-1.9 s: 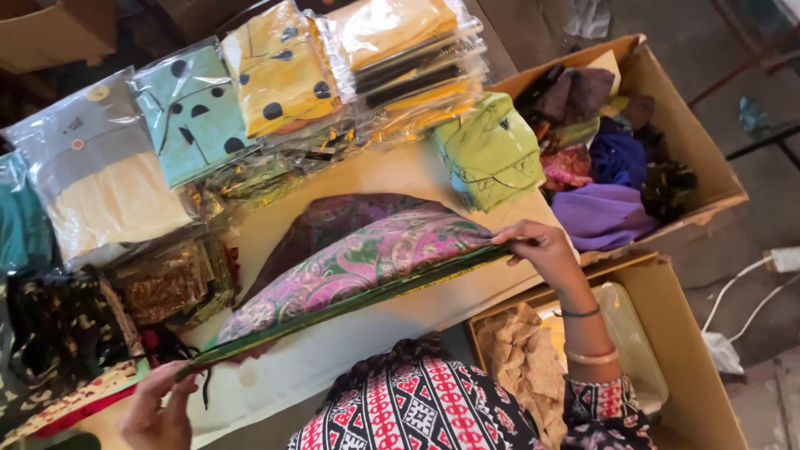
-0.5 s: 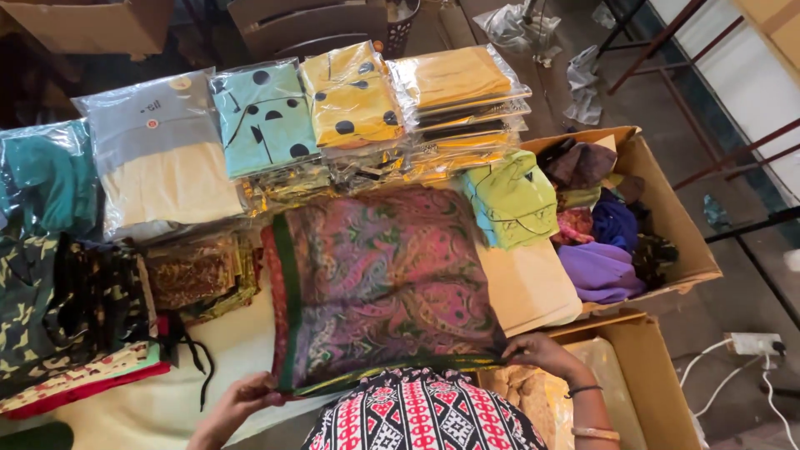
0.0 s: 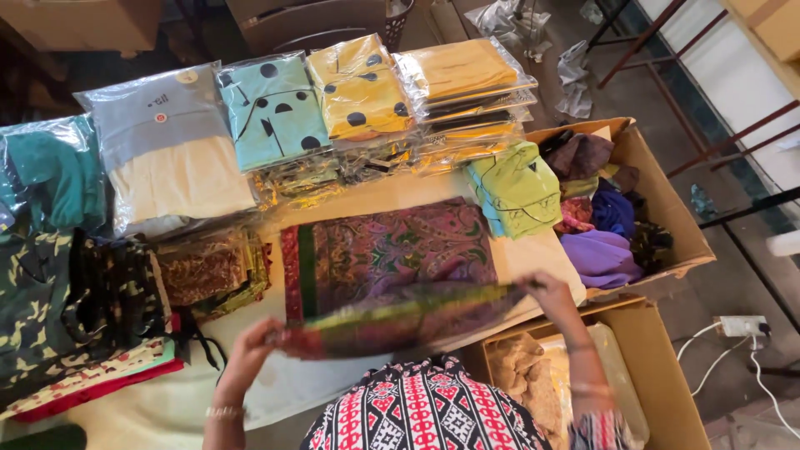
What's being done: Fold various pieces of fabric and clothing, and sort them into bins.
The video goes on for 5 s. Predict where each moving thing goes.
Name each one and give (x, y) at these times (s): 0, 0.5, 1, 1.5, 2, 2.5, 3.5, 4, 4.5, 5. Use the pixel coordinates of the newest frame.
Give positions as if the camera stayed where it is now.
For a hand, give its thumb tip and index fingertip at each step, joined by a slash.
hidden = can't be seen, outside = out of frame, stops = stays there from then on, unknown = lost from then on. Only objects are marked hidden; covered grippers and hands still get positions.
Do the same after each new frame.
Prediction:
purple paisley scarf with green border: (394, 281) (408, 216) (402, 274) (405, 300) (405, 288) (391, 275) (393, 271) (387, 279) (395, 276) (387, 262)
left hand: (283, 340)/(283, 335) (251, 281)/(256, 259) (294, 382)/(300, 376) (300, 390)/(304, 386) (305, 274)/(301, 276) (305, 245)/(301, 240) (368, 281)/(365, 254) (315, 301)/(274, 297) (313, 294)/(313, 277) (291, 268)/(276, 245)
right hand: (521, 286)/(520, 281) (586, 217)/(586, 212) (533, 338)/(529, 333) (537, 353)/(531, 346) (516, 249)/(523, 241) (482, 224)/(475, 219) (451, 259)/(462, 235) (472, 265)/(498, 250) (481, 262)/(482, 252) (499, 252)/(501, 248)

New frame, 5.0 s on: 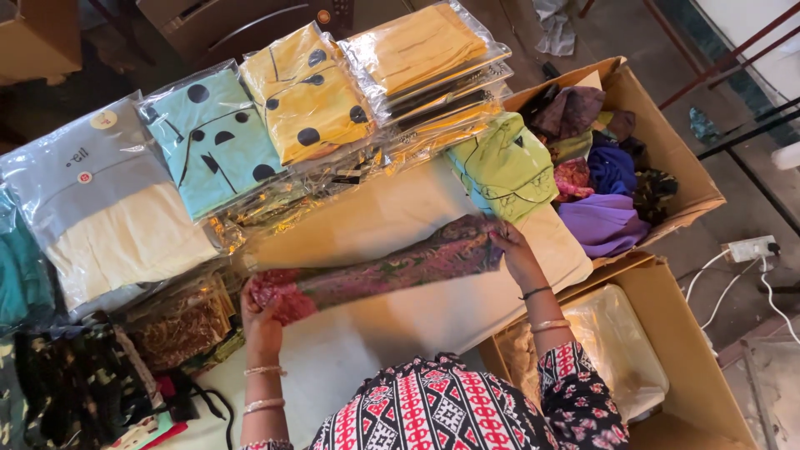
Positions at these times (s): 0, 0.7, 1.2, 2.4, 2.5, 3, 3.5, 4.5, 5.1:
purple paisley scarf with green border: (379, 271) (383, 278) (384, 278) (380, 278) (380, 281) (368, 281) (331, 289) (339, 288) (378, 266)
left hand: (277, 298)/(256, 275) (287, 337)/(289, 334) (365, 320)/(359, 292) (344, 299)/(321, 271) (345, 300)/(322, 272) (372, 320)/(367, 300) (282, 305)/(297, 291) (346, 313)/(336, 288) (365, 304)/(356, 276)
right hand: (496, 238)/(498, 233) (491, 275)/(503, 274) (436, 274)/(430, 259) (468, 258)/(493, 236) (464, 257)/(485, 245) (451, 248)/(458, 242) (309, 331)/(300, 301) (378, 274)/(383, 249) (387, 269)/(383, 252)

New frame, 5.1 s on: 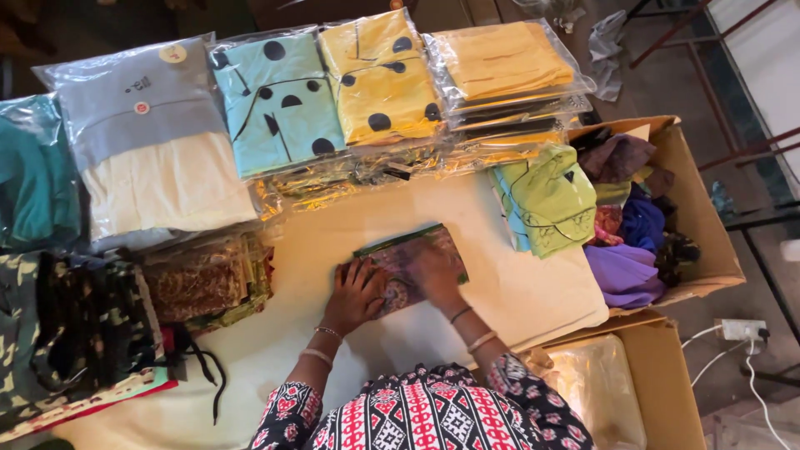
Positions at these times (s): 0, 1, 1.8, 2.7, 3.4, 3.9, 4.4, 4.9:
purple paisley scarf with green border: (402, 266) (404, 269) (412, 268) (414, 295) (395, 296) (395, 303) (346, 314) (198, 272)
left hand: (382, 301)/(379, 271) (381, 303)/(383, 272) (391, 259)/(388, 248) (376, 270)/(386, 268) (364, 277)/(366, 270) (375, 301)/(357, 267) (318, 310)/(302, 282) (172, 294)/(150, 270)
right hand: (411, 270)/(410, 253) (454, 258)/(462, 250) (419, 289)/(423, 278) (447, 291)/(436, 283) (426, 281)/(418, 266) (431, 286)/(428, 269) (364, 311)/(354, 293) (223, 271)/(200, 253)

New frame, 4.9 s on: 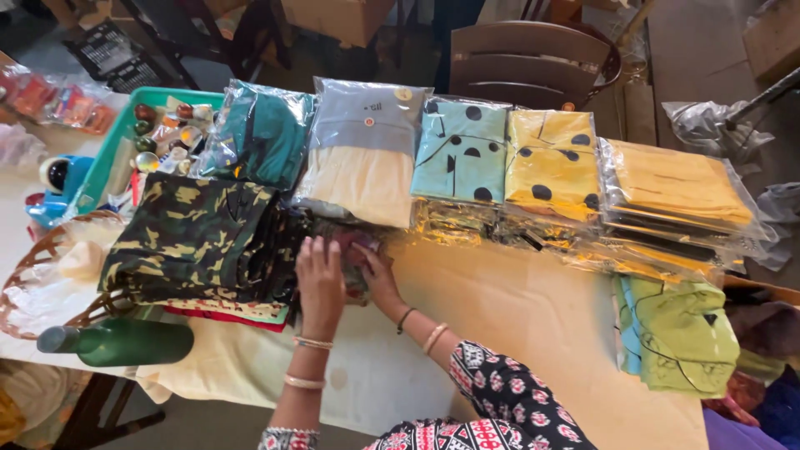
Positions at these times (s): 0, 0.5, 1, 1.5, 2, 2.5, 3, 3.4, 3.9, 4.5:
purple paisley scarf with green border: (351, 256) (353, 253) (343, 253) (340, 252) (345, 242) (351, 243) (351, 247) (347, 256) (367, 254) hidden
left hand: (333, 265)/(332, 240) (353, 264)/(336, 242) (359, 270)/(342, 247) (361, 269)/(339, 246) (369, 263)/(351, 236) (368, 247)/(349, 224) (361, 255)/(340, 237) (365, 269)/(334, 244) (413, 338)/(400, 304) (407, 382)/(393, 348)
right hand: (360, 264)/(353, 243) (391, 268)/(382, 243) (383, 229)/(376, 224) (366, 241)/(364, 237) (364, 220)/(367, 218) (371, 248)/(370, 245) (421, 306)/(417, 288) (474, 390)/(469, 374) (499, 421)/(503, 397) (542, 437)/(561, 411)

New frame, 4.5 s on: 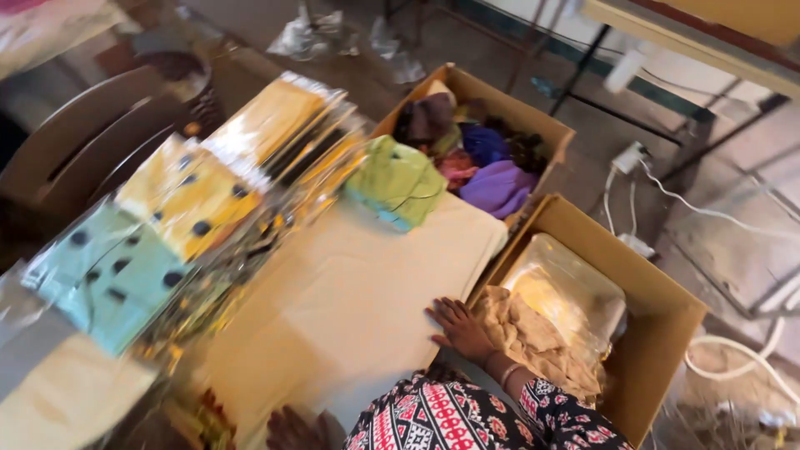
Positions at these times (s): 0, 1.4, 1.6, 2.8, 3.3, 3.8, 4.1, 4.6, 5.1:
red patterned scarf with orange-brown end: (456, 169) (477, 198) (488, 187) (545, 164) (564, 121) (557, 118) (536, 142) (505, 186) (505, 186)
left hand: (323, 411)/(284, 404) (373, 328)/(359, 295) (372, 330)/(359, 297) (368, 328)/(358, 296) (368, 326)/(356, 297) (367, 327)/(356, 299) (366, 329)/(354, 302) (368, 328)/(358, 302) (371, 326)/(360, 299)
right hand: (432, 339)/(428, 308) (431, 219)/(428, 215) (458, 212)/(460, 205) (586, 167)/(586, 181) (569, 120)/(568, 130) (570, 110)/(578, 117) (442, 148)/(444, 149) (440, 206)/(441, 208) (457, 216)/(456, 202)

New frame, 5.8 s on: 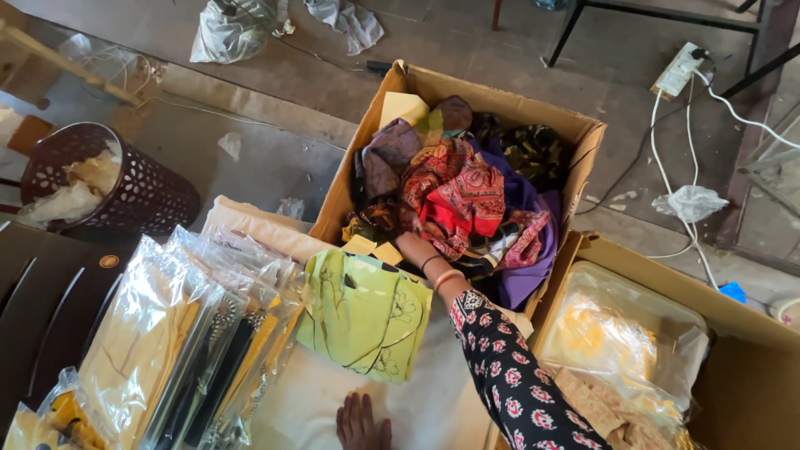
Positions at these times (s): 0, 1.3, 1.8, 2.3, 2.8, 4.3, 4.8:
red patterned scarf with orange-brown end: (456, 198) (463, 195) (476, 226) (475, 247) (465, 330) (374, 401) (378, 396)
left hand: (387, 417)/(364, 395) (383, 420)/(359, 398) (385, 415)/(360, 393) (382, 405)/(358, 383) (406, 405)/(383, 376) unknown
right hand: (401, 245)/(398, 245) (411, 205)/(411, 201) (544, 261)/(544, 253) (458, 344)/(462, 345) (443, 428)/(442, 405) (443, 196)/(450, 190) (437, 290)/(444, 280)

